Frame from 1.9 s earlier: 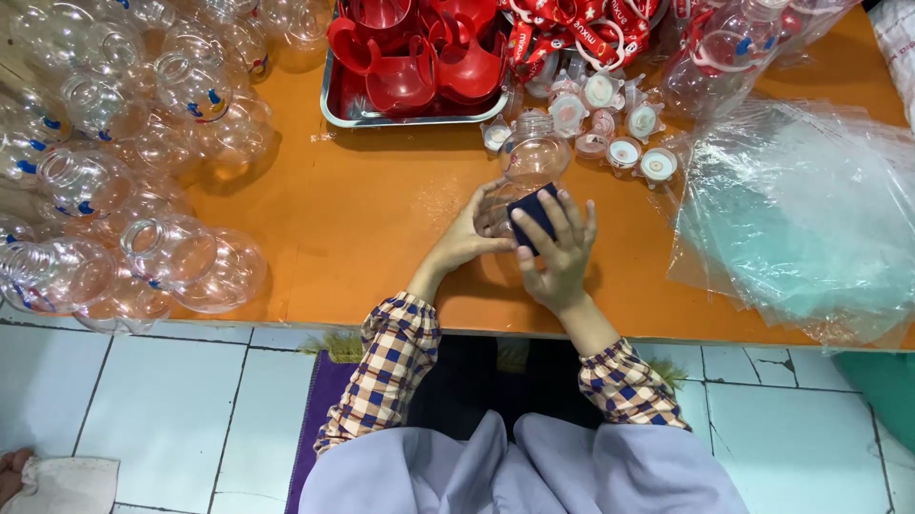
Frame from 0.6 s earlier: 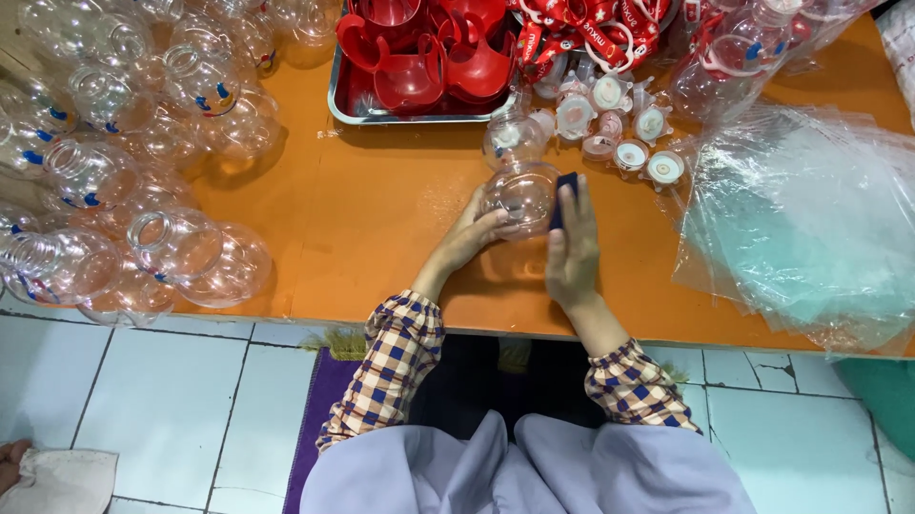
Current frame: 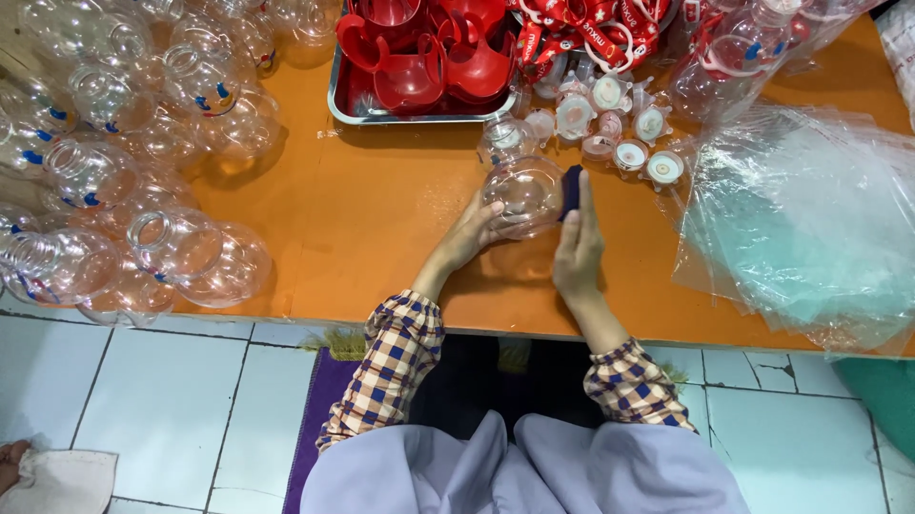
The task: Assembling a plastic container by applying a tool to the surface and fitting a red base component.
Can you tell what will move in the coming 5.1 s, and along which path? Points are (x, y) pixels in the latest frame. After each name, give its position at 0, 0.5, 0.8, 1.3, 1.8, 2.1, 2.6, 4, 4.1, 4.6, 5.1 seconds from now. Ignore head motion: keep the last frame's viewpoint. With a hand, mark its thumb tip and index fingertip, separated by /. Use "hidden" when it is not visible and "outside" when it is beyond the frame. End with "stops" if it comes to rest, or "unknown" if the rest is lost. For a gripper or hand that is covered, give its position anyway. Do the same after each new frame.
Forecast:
clear snowman-shaped plastic bottle: (519, 183) (515, 173) (517, 177) (521, 184) (534, 193) (533, 194) (537, 197) (538, 201) (537, 199) (526, 190) (518, 183)
folded dark blue cloth pad: (570, 191) (509, 216) (542, 203) (572, 196) (575, 197) (576, 200) (574, 199) (570, 208) (569, 211) (563, 213) (558, 204)
left hand: (500, 204)/(506, 181) (498, 190)/(503, 175) (497, 198)/(506, 181) (503, 208)/(510, 178) (523, 246)/(513, 181) (515, 242)/(508, 184) (522, 251)/(514, 184) (512, 246)/(514, 183) (510, 241)/(515, 185) (508, 224)/(513, 177) (496, 209)/(514, 177)
right hand: (573, 218)/(580, 179) (502, 246)/(489, 228) (531, 229)/(537, 196) (575, 220)/(584, 183) (591, 216)/(583, 181) (583, 221)/(588, 184) (593, 212)/(573, 182) (608, 213)/(562, 201) (600, 205)/(543, 199) (529, 252)/(561, 194) (525, 233)/(558, 189)

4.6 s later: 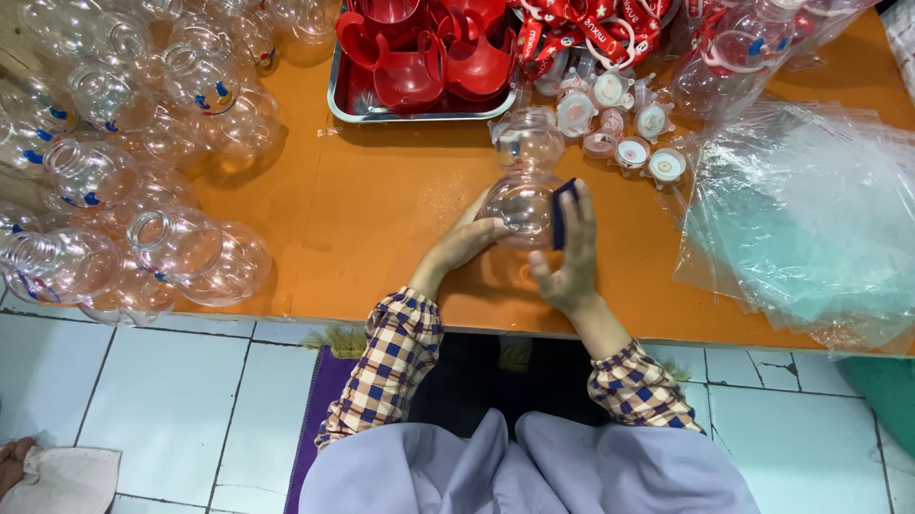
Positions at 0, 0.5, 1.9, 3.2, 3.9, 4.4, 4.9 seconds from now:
clear snowman-shaped plastic bottle: (526, 188) (518, 181) (534, 194) (525, 197) (514, 190) (516, 200) (520, 206)
folded dark blue cloth pad: (563, 211) (559, 203) (560, 217) (574, 206) (524, 225) (562, 213) (548, 223)
left hand: (508, 223)/(513, 176) (496, 207)/(514, 175) (525, 252)/(517, 179) (508, 221)/(522, 185) (499, 207)/(505, 181) (511, 234)/(515, 193) (520, 254)/(521, 196)
right hand: (529, 251)/(561, 192) (526, 231)/(558, 188) (537, 256)/(548, 201) (547, 242)/(582, 184) (503, 258)/(498, 229) (555, 247)/(559, 199) (548, 251)/(533, 216)

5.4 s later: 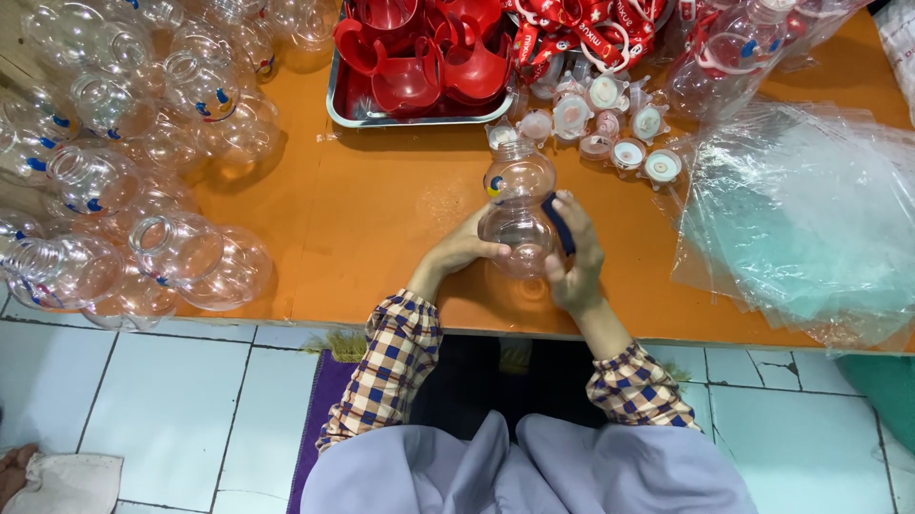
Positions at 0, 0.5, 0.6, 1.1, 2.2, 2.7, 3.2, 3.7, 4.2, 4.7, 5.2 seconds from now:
clear snowman-shaped plastic bottle: (519, 213) (523, 216) (525, 216) (521, 213) (523, 212) (539, 204) (536, 203) (534, 207) (531, 204) (526, 201) (516, 194)
folded dark blue cloth pad: (558, 223) (562, 217) (562, 217) (553, 231) (556, 228) (583, 218) (542, 234) (577, 213) (548, 223) (568, 211) (566, 202)
left hand: (513, 255)/(517, 197) (516, 258)/(521, 199) (516, 259)/(523, 199) (516, 255)/(523, 197) (514, 255)/(518, 194) (511, 247)/(517, 197) (517, 255)/(517, 193) (520, 262)/(517, 199) (519, 257)/(515, 199) (519, 248)/(514, 191) (496, 206)/(514, 177)
right hand: (544, 252)/(552, 203) (583, 228)/(550, 204) (583, 216)/(541, 197) (534, 275)/(548, 213) (515, 260)/(554, 207) (570, 241)/(587, 199) (522, 267)/(516, 230) (590, 231)/(580, 194) (534, 259)/(525, 221) (525, 269)/(546, 211) (540, 246)/(571, 190)

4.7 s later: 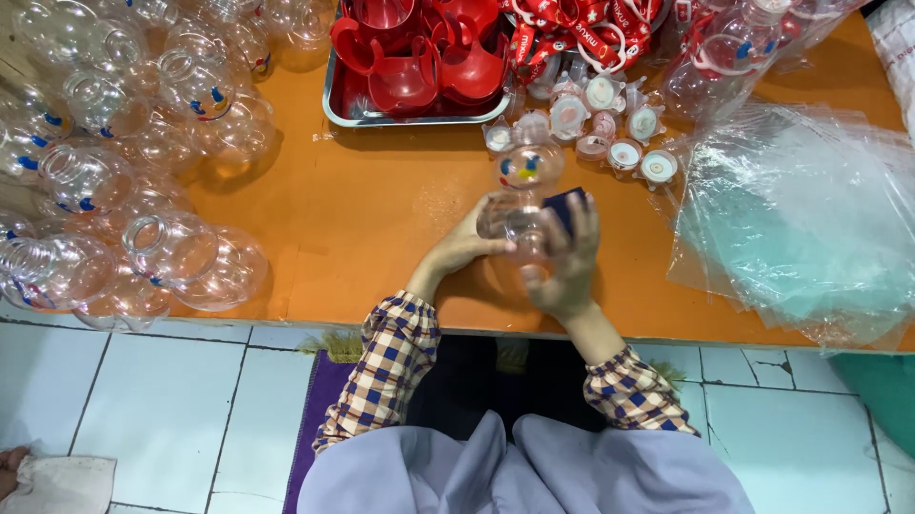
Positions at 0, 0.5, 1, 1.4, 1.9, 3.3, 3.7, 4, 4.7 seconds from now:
clear snowman-shaped plastic bottle: (523, 201) (513, 193) (512, 189) (513, 188) (521, 196) (512, 188) (506, 185) (519, 194) (496, 171)
folded dark blue cloth pad: (565, 211) (563, 202) (528, 210) (522, 207) (567, 194) (567, 198) (540, 204) (566, 195) (534, 203)
left hand: (516, 248)/(511, 191) (493, 206)/(511, 177) (501, 195)/(519, 187) (494, 187)/(512, 188) (510, 201)/(516, 194) (504, 204)/(509, 181) (504, 206)/(507, 184) (502, 216)/(516, 194) (474, 187)/(513, 189)
right hand: (522, 269)/(543, 211) (537, 246)/(568, 190) (506, 249)/(507, 209) (503, 256)/(500, 219) (581, 216)/(574, 178) (535, 249)/(573, 185) (514, 252)/(518, 205) (567, 222)/(572, 179) (499, 278)/(515, 207)

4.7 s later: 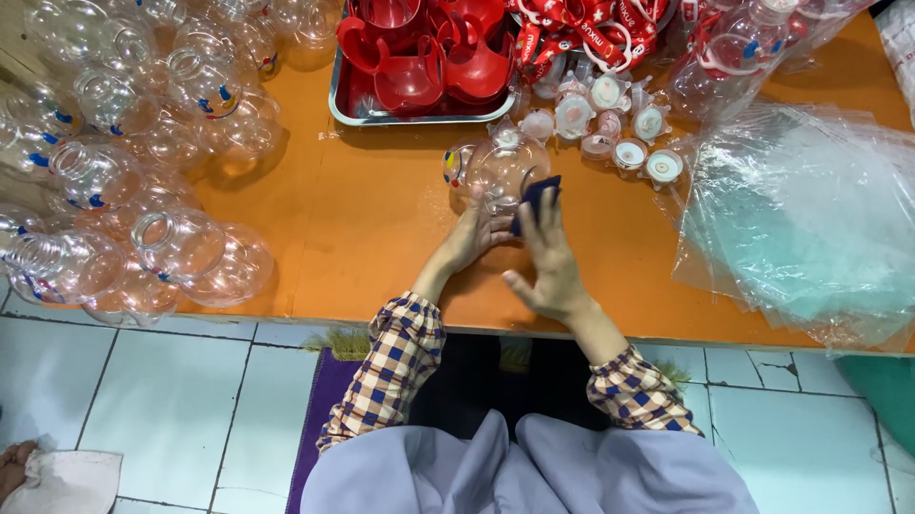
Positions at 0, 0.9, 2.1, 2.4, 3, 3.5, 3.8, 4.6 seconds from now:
clear snowman-shaped plastic bottle: (500, 170) (506, 176) (502, 168) (496, 166) (528, 185) (520, 178) (530, 189) (523, 187)
folded dark blue cloth pad: (538, 201) (516, 207) (537, 203) (531, 210) (568, 188) (569, 200) (579, 197) (575, 188)
left hand: (478, 186)/(517, 188) (488, 194)/(515, 189) (466, 180)/(513, 180) (484, 191)/(508, 180) (519, 218)/(526, 213) (514, 205)/(523, 193) (523, 222)/(530, 214) (515, 228)/(519, 206)
right hand: (502, 276)/(518, 206) (492, 262)/(489, 222) (522, 253)/(536, 211) (545, 245)/(532, 213) (595, 223)/(581, 197) (579, 220)/(583, 207) (607, 215)/(599, 180) (572, 227)/(574, 183)

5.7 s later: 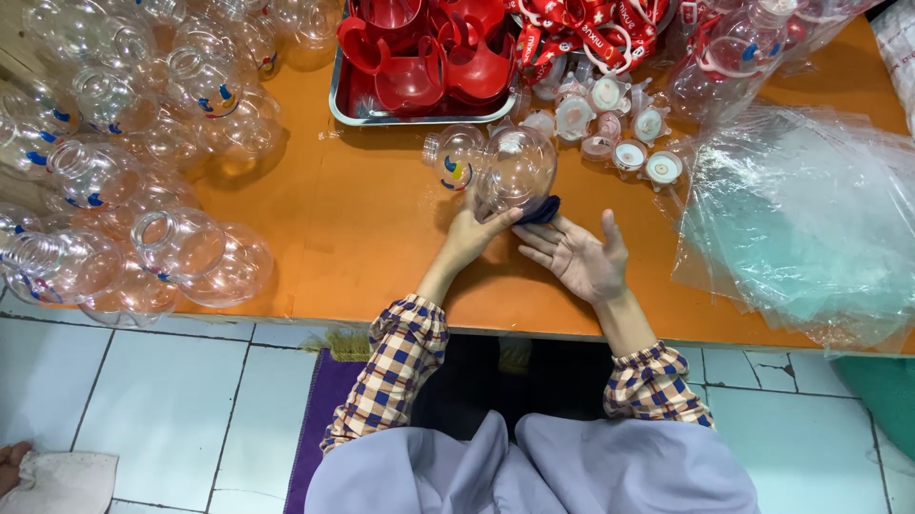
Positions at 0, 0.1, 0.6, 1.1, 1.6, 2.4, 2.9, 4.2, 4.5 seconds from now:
clear snowman-shaped plastic bottle: (497, 166) (496, 166) (492, 165) (508, 174) (499, 168) (506, 176) (507, 175) (535, 206) (535, 193)
folded dark blue cloth pad: (539, 210) (539, 207) (534, 197) (566, 190) (545, 200) (560, 195) (561, 193) (574, 200) (577, 210)
left hand: (522, 211)/(496, 181) (520, 209)/(492, 177) (513, 196)/(506, 182) (513, 197)/(519, 198) (507, 198)/(505, 190) (519, 202)/(520, 207) (522, 211)/(516, 211) (526, 252)/(525, 202) (501, 218)/(497, 177)
right hand: (615, 210)/(532, 207) (614, 213)/(537, 202) (505, 276)/(521, 207) (543, 237)/(570, 186) (524, 248)/(554, 190) (528, 249)/(566, 186) (534, 246)/(574, 183) (578, 227)/(582, 181) (560, 234)/(582, 190)

